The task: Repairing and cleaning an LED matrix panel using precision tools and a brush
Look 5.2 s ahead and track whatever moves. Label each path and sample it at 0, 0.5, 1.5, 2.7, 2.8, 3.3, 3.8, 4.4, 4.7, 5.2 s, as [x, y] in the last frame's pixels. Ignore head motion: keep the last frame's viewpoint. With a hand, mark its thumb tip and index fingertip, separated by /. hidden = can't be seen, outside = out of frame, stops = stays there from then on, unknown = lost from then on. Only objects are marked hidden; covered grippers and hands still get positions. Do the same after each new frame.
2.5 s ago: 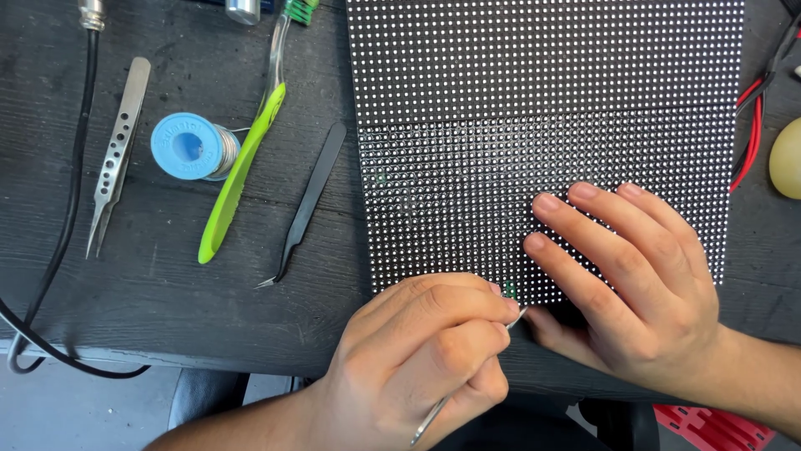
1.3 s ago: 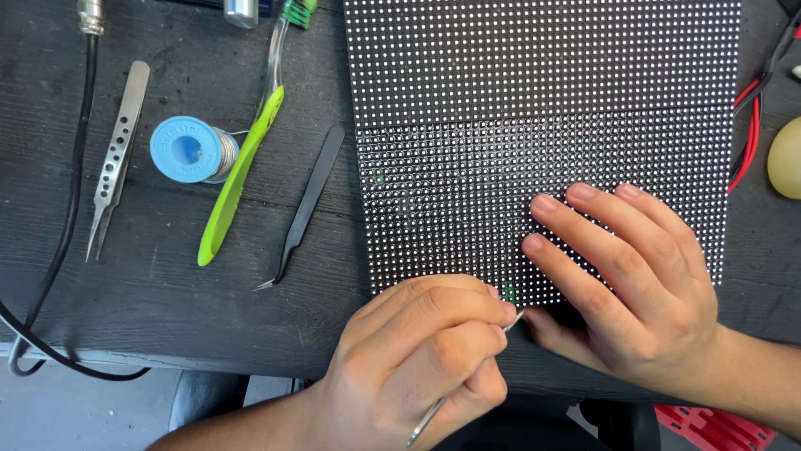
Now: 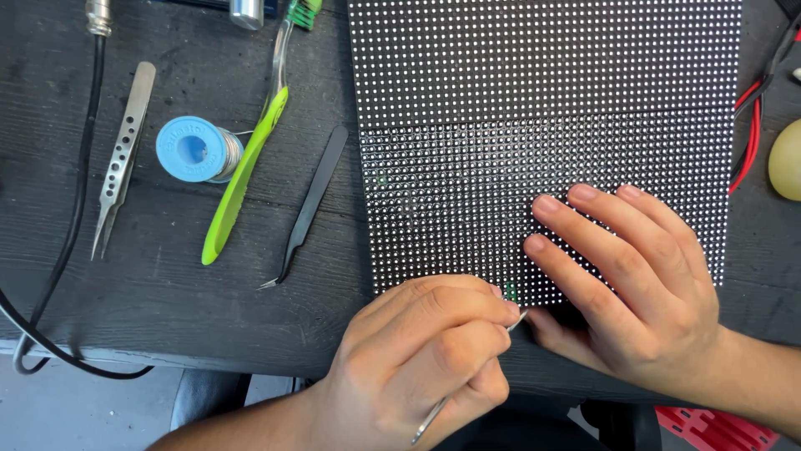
left hand: [481, 326]/[498, 338] [480, 326]/[497, 337] [485, 329]/[501, 339] [489, 331]/[504, 339] [489, 330]/[504, 339] [495, 333]/[507, 338] [491, 333]/[505, 340] stops

